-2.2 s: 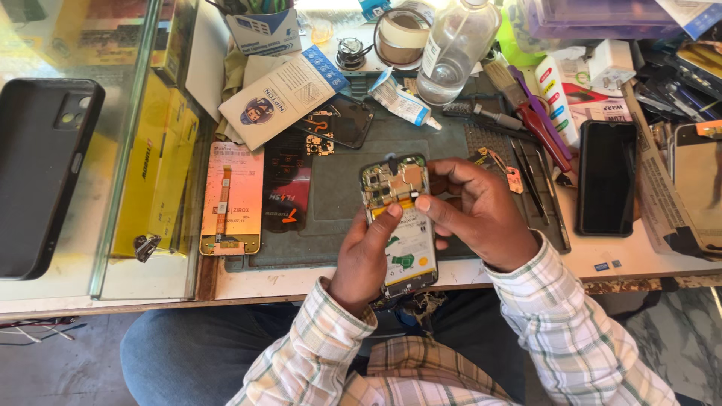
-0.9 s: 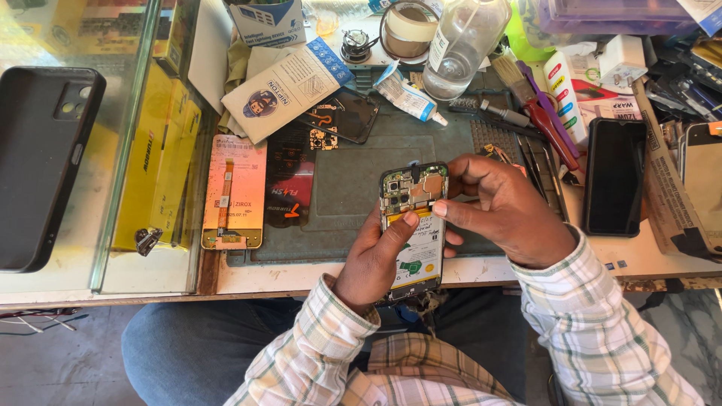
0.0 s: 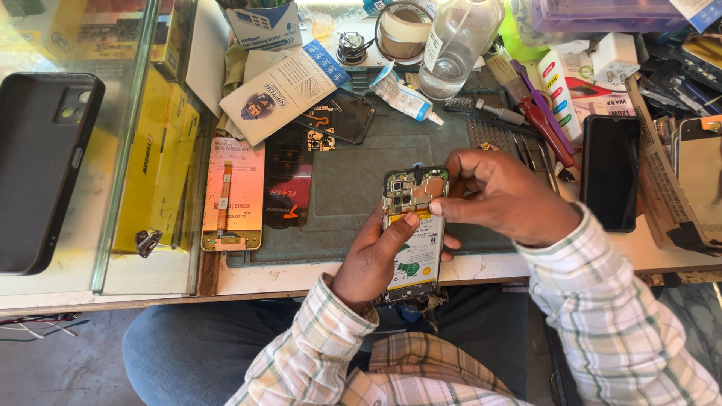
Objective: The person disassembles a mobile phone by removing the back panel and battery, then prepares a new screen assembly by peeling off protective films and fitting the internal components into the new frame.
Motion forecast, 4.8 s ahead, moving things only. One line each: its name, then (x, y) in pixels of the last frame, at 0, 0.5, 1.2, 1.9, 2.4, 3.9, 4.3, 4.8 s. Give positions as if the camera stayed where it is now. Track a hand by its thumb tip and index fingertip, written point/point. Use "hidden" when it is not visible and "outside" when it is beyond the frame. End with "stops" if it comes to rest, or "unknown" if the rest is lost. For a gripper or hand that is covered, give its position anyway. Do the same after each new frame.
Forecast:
opened smartphone with exposed battery: (413, 233) (414, 234) (412, 235) (393, 205) (390, 193) (398, 189) (412, 195) (421, 193)
left hand: (412, 215)/(432, 196) (412, 212)/(435, 195) (414, 214)/(433, 196) (376, 193)/(390, 170) (389, 171)/(382, 151) (413, 173)/(401, 154) (425, 191)/(416, 169) (441, 194)/(430, 175)
right hand: (436, 208)/(441, 198) (442, 208)/(440, 198) (431, 209)/(436, 195) (419, 210)/(418, 167) (415, 211)/(415, 201) (419, 215)/(425, 205) (451, 196)/(451, 159) (448, 200)/(444, 169)

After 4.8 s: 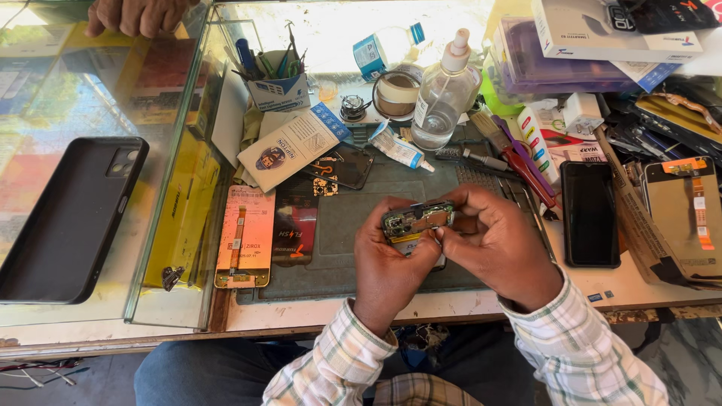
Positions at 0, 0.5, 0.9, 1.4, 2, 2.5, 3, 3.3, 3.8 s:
opened smartphone with exposed battery: (419, 232) (425, 233) (417, 233) (423, 231) (384, 219) (404, 221) (389, 248) (387, 251) (387, 255)
left hand: (436, 233)/(425, 216) (439, 237)/(428, 227) (437, 234)/(423, 222) (440, 233)/(427, 222) (377, 199)/(368, 181) (336, 195)/(377, 180) (355, 221)/(378, 194) (363, 221)/(362, 196) (365, 223)/(368, 190)
right hand: (443, 238)/(437, 211) (447, 243)/(439, 213) (440, 242)/(434, 214) (447, 238)/(435, 212) (393, 287)/(415, 197) (409, 287)/(419, 199) (425, 314)/(400, 234) (433, 312)/(396, 252) (432, 312)/(393, 253)

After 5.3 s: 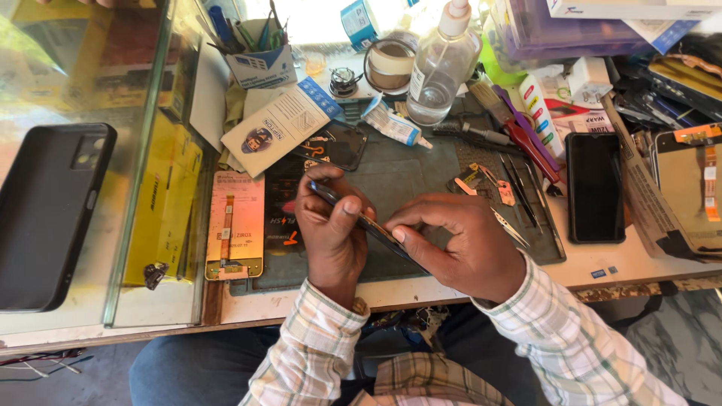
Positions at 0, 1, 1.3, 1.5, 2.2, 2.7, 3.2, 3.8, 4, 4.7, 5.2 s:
left hand: (355, 200)/(337, 172) (365, 199)/(345, 172) (366, 199)/(346, 171) (368, 199)/(347, 170) (372, 201)/(348, 170) (368, 201)/(348, 170) (369, 202)/(347, 170) (368, 203)/(347, 171) (370, 203)/(347, 171) (367, 204)/(346, 171) (364, 204)/(345, 172)
right hand: (399, 233)/(393, 229) (398, 239)/(397, 234) (400, 239)/(398, 234) (399, 240)/(399, 235) (395, 242)/(399, 235) stops

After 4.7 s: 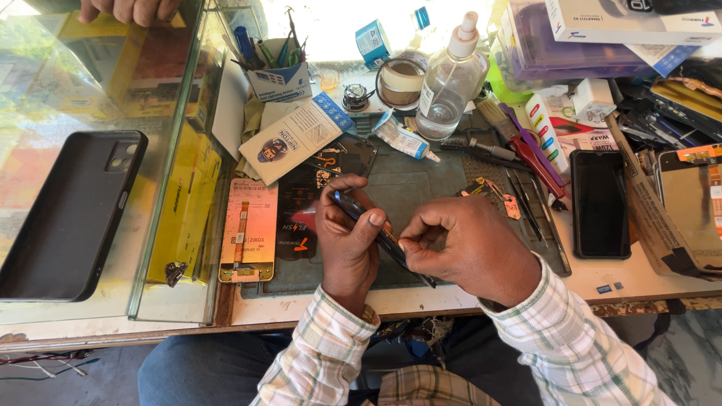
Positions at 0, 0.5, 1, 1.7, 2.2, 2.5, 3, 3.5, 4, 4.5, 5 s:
opened smartphone with exposed battery: (382, 237) (380, 237) (383, 222) (405, 212) (414, 215) (418, 218) (412, 230) (406, 234) stops
left hand: (379, 211)/(360, 181) (377, 212)/(359, 182) (362, 190)/(347, 175) (373, 198)/(369, 166) (382, 207)/(377, 180) (391, 214)/(387, 189) (379, 222)/(354, 190) (373, 242)/(351, 206) (374, 249)/(356, 208) (374, 250)/(354, 209) (370, 244)/(350, 206)
right hand: (404, 255)/(409, 246) (404, 252)/(410, 246) (410, 254)/(414, 232) (439, 238)/(429, 214) (407, 269)/(436, 188) (420, 264)/(434, 193) (419, 273)/(429, 205) (417, 275)/(423, 211) (416, 279)/(417, 213) (415, 281)/(417, 212) (417, 281)/(416, 207)

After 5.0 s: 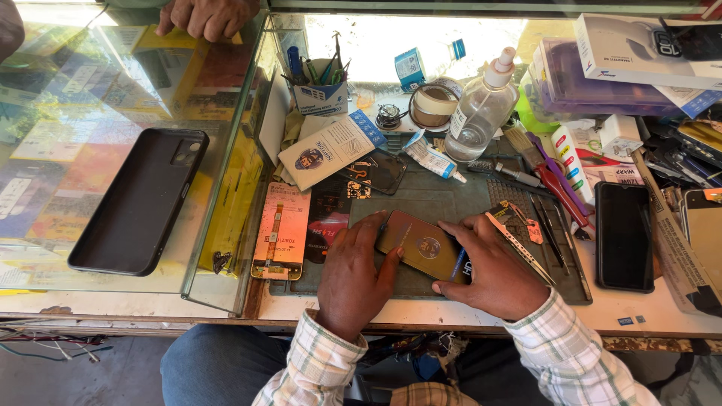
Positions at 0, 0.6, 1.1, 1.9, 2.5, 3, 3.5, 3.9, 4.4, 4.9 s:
opened smartphone with exposed battery: (425, 247) (425, 246) (424, 244) (427, 246) (433, 238) (427, 228) (432, 238) (423, 242) (417, 241) (421, 231)
left hand: (396, 250)/(381, 212) (392, 249)/(377, 209) (395, 251)/(376, 205) (402, 250)/(380, 183) (412, 235)/(383, 185) (432, 248)/(414, 211) (457, 259)/(431, 219) (450, 271)/(416, 205) (419, 254)/(423, 206) (431, 252)/(418, 211)
right hand: (436, 291)/(440, 220) (436, 292)/(442, 220) (436, 288)/(444, 217) (445, 259)/(447, 222) (460, 249)/(453, 230) (449, 246)/(450, 225) (449, 259)/(454, 235) (442, 268)/(448, 252) (430, 311)/(438, 258) (439, 290)/(442, 251)

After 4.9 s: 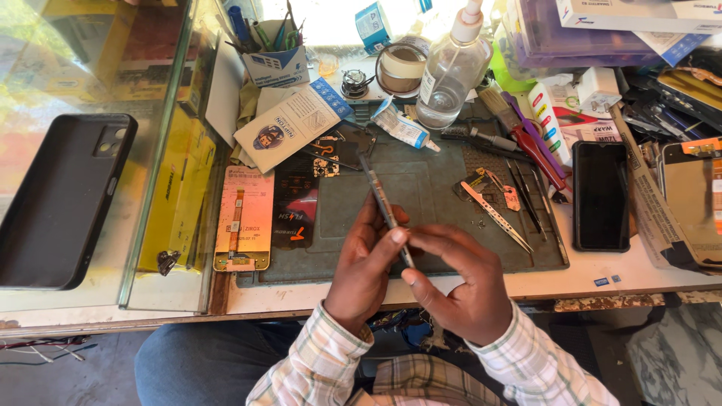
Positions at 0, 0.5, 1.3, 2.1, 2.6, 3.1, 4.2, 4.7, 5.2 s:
opened smartphone with exposed battery: (387, 212) (378, 208) (374, 209) (377, 232) (375, 230) (391, 236) stops
left hand: (399, 233)/(386, 187) (409, 224)/(364, 177) (403, 223)/(369, 175) (356, 243)/(394, 178) (372, 222)/(390, 189) (395, 235)/(417, 223) (403, 242)/(418, 227) (406, 249)/(411, 232) (407, 249)/(415, 244)
right hand: (407, 275)/(410, 233) (415, 260)/(411, 229) (401, 270)/(402, 233) (411, 247)/(395, 241) (426, 224)/(430, 216) (401, 211)/(406, 203) (403, 216)/(403, 206) (406, 220)/(405, 212) (406, 219)/(406, 214)

